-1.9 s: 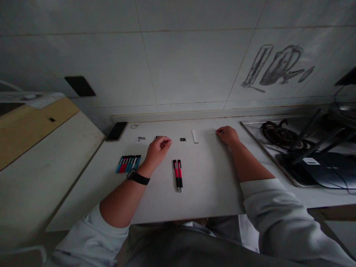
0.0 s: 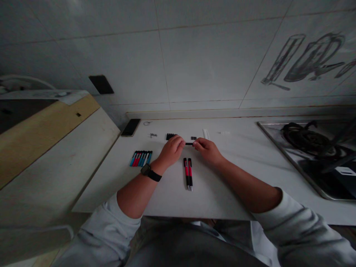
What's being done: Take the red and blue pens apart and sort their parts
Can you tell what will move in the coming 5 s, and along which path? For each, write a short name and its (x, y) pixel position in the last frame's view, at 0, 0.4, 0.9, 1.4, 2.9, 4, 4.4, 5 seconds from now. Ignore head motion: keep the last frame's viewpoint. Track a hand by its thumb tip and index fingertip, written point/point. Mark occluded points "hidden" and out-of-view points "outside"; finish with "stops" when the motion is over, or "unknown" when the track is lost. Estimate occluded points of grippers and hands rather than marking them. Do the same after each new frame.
black pen grip: (189, 144) (189, 143) (189, 144) (191, 142) (188, 148) (181, 137) stops
silver pen tip: (184, 144) (183, 143) (184, 143) (168, 133) hidden hidden hidden hidden
left hand: (185, 142)/(184, 147) (184, 141)/(183, 146) (185, 141)/(183, 147) (170, 134)/(171, 133) (152, 138)/(153, 135) (182, 144)/(182, 136) (180, 142)/(178, 135) (180, 141)/(181, 134)
right hand: (193, 143)/(194, 147) (192, 145)/(192, 144) (192, 144)/(192, 147) (194, 144)/(194, 142) (192, 147)/(191, 146) (195, 144)/(194, 134) (194, 145)/(193, 136) (194, 146)/(192, 137)

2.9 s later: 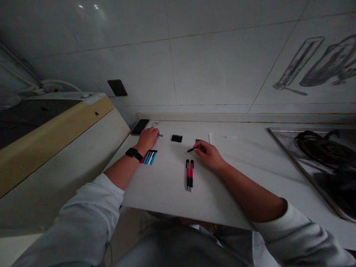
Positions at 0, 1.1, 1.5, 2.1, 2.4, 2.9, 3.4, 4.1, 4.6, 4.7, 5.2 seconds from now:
red pen with black clicker: (192, 174) (192, 174) (192, 174) (192, 174) (192, 174) (192, 174) (191, 174) (204, 170) (200, 155) (196, 154) (193, 145)
black pen grip: (191, 150) (185, 139) stops
black pen grip: (191, 182) (191, 182) (191, 182) (191, 182) (191, 182) (191, 182) (191, 182) (207, 179) (207, 164) (207, 161) (207, 147)
silver pen tip: (191, 190) (191, 190) (191, 190) (191, 190) (191, 190) (191, 190) (191, 189) (208, 185) hidden hidden hidden
left hand: (158, 138)/(159, 135) (186, 146)/(186, 137) (184, 144)/(183, 137) (185, 142)/(187, 136) (184, 142)/(187, 136) (183, 142)/(185, 137) (183, 140)/(186, 133) (192, 157)/(191, 155) (193, 156)/(194, 149) (192, 154)/(194, 149) (185, 144)/(187, 142)
right hand: (195, 149)/(194, 148) (198, 146)/(199, 137) (198, 148)/(197, 138) (197, 148)/(196, 140) (198, 149)/(196, 140) (198, 149)/(196, 141) (194, 164)/(192, 163) (200, 162)/(199, 157) (200, 156)/(200, 155) (198, 155)/(196, 154) (202, 147)/(200, 147)

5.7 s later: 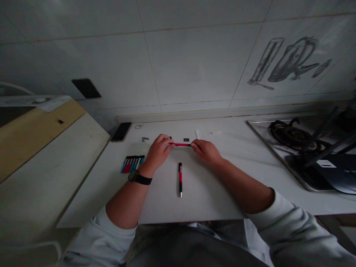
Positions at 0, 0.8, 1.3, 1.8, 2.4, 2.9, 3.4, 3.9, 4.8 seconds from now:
red pen with black clicker: (181, 145) (182, 147) (180, 146) (172, 148) (158, 151) (146, 164) stops
black pen grip: (195, 147) (195, 148) (197, 148) (198, 148) (197, 150) (197, 150) (197, 148) (194, 151) (185, 147)
thin white ink refill: hidden hidden hidden (187, 149) (188, 151) (187, 151) (185, 149) (186, 140) (189, 139)
left hand: (174, 145)/(175, 144) (175, 146)/(176, 146) (174, 146)/(175, 145) (168, 146)/(170, 145) (158, 145)/(157, 143) (148, 155)/(149, 155) (147, 157)/(148, 156) (185, 154)/(184, 149) (186, 150)/(185, 147)

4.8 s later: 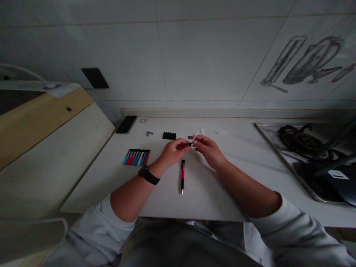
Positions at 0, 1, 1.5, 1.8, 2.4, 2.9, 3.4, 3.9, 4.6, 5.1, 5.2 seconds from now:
black pen grip: (190, 145) (186, 145) (187, 146) (187, 146) (186, 145) (184, 146) (181, 147) hidden hidden hidden hidden
thin white ink refill: (195, 137) (194, 140) (194, 142) (194, 143) (194, 141) (193, 144) (191, 143) (195, 139) (206, 131) (206, 134) (206, 134)
right hand: (194, 142)/(193, 138) (239, 120)/(240, 120) (230, 132)/(230, 132) (230, 133)/(229, 132) (228, 128)/(228, 126) (198, 139)/(198, 139) (200, 137)/(200, 138) (205, 134)/(206, 133) (208, 125)/(206, 122) (209, 132)/(206, 128) (209, 132)/(206, 129)

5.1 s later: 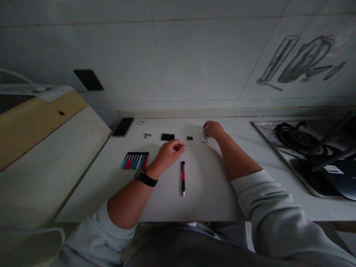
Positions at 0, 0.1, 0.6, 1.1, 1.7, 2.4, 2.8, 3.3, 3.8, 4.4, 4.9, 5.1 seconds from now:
black pen grip: hidden hidden hidden hidden hidden (170, 136) (179, 140) (188, 140) (186, 142) stops
left hand: (184, 147)/(185, 148) (184, 147)/(184, 148) (182, 144)/(181, 144) (179, 138)/(178, 140) (177, 136)/(176, 137) (177, 135)/(173, 133) (177, 135)/(176, 135) (182, 143)/(182, 143) stops
right hand: (208, 131)/(204, 128) (208, 132)/(204, 129) (196, 127)/(195, 127) (180, 137)/(179, 137) (196, 135)/(195, 136) (190, 135)/(188, 134) (183, 138)/(182, 139) (192, 140)/(192, 143) (190, 141)/(191, 148) (190, 142)/(190, 144) stops

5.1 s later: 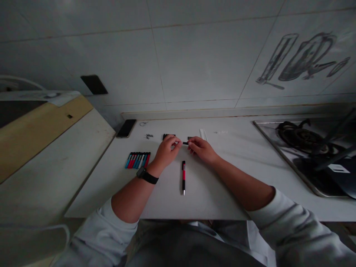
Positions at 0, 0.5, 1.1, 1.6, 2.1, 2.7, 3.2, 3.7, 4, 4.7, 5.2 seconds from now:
red pen with black clicker: (184, 177) (184, 177) (184, 177) (184, 177) (184, 177) (184, 177) (184, 177) (184, 177) (184, 178) (188, 149) (186, 141)
black pen grip: (186, 143) (188, 141) (188, 143) (187, 145) (187, 144) (181, 137) (176, 138) (176, 137) (176, 137) (176, 137) hidden
silver pen tip: (181, 143) (181, 142) (147, 135) hidden hidden hidden hidden hidden hidden hidden hidden
left hand: (181, 143)/(181, 145) (180, 140)/(180, 146) (147, 136)/(149, 135) (149, 138)/(151, 138) (163, 140)/(166, 135) (181, 144)/(183, 134) (176, 143)/(177, 135) (175, 141)/(179, 134) (175, 136)/(178, 129) (183, 150)/(186, 145) (179, 143)/(180, 140)
right hand: (188, 144)/(188, 144) (191, 143)/(190, 141) (191, 144)/(190, 142) (191, 146)/(189, 144) (190, 143)/(188, 141) (192, 140)/(194, 131) (192, 142)/(192, 134) (191, 146)/(187, 143) (183, 171)/(179, 172) (191, 152)/(188, 148) (195, 142)/(194, 144)

